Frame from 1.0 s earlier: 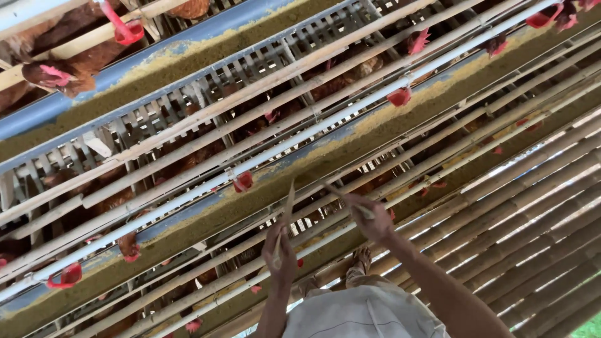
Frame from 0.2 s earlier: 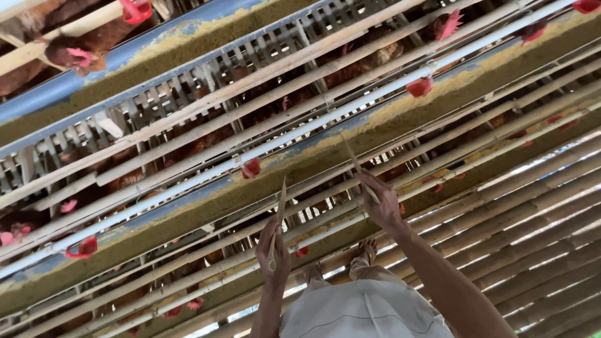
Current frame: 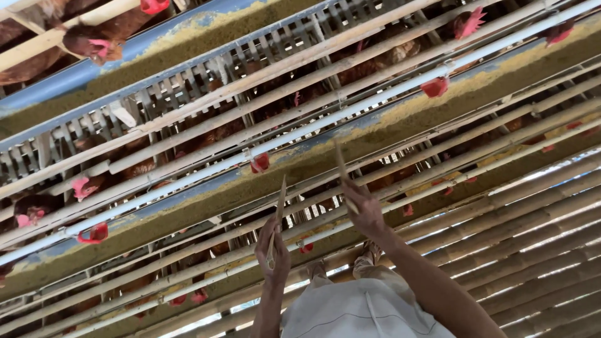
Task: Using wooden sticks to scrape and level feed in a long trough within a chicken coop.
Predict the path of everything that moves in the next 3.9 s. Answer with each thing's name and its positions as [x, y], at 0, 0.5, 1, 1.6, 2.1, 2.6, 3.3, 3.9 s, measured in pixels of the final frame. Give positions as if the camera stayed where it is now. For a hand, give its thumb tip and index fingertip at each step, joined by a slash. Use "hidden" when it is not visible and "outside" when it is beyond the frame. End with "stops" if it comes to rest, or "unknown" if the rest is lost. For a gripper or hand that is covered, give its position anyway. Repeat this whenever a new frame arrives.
flat wooden stick: [278, 218] [252, 213] [278, 198] [272, 205] [301, 193] [339, 179] [374, 172] [378, 173]
flat wooden stick: [345, 177] [310, 194] [379, 165] [326, 187] [368, 171] [418, 154] [486, 111] [465, 122]
left hand: [277, 230]/[277, 220] [251, 220]/[252, 208] [275, 207]/[279, 196] [273, 203]/[280, 190] [300, 193]/[307, 184] [336, 179]/[343, 172] [371, 178]/[379, 169] [377, 180]/[382, 172]
right hand: [348, 196]/[340, 185] [321, 214]/[307, 209] [388, 175]/[383, 172] [337, 192]/[327, 189] [379, 178]/[368, 175] [425, 159]/[412, 156] [488, 124]/[480, 114] [464, 140]/[455, 129]

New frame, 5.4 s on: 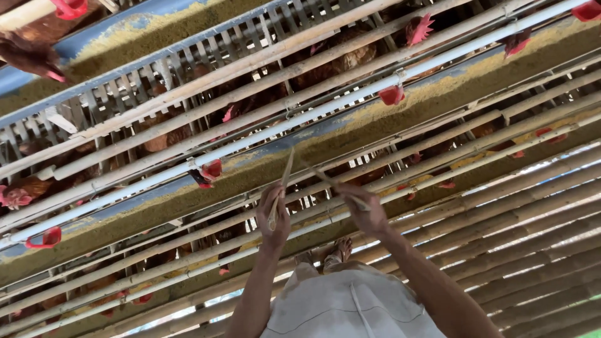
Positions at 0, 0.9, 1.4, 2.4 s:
flat wooden stick: [282, 188] [275, 199] [271, 202] [233, 219]
flat wooden stick: [333, 184] [394, 156] [354, 175] [318, 187]
left hand: [280, 195]/[286, 187] [277, 206]/[281, 197] [269, 212]/[275, 203] [233, 231]/[235, 220]
right hand: [342, 197]/[333, 188] [398, 171]/[387, 165] [363, 196]/[349, 188] [328, 202]/[320, 197]

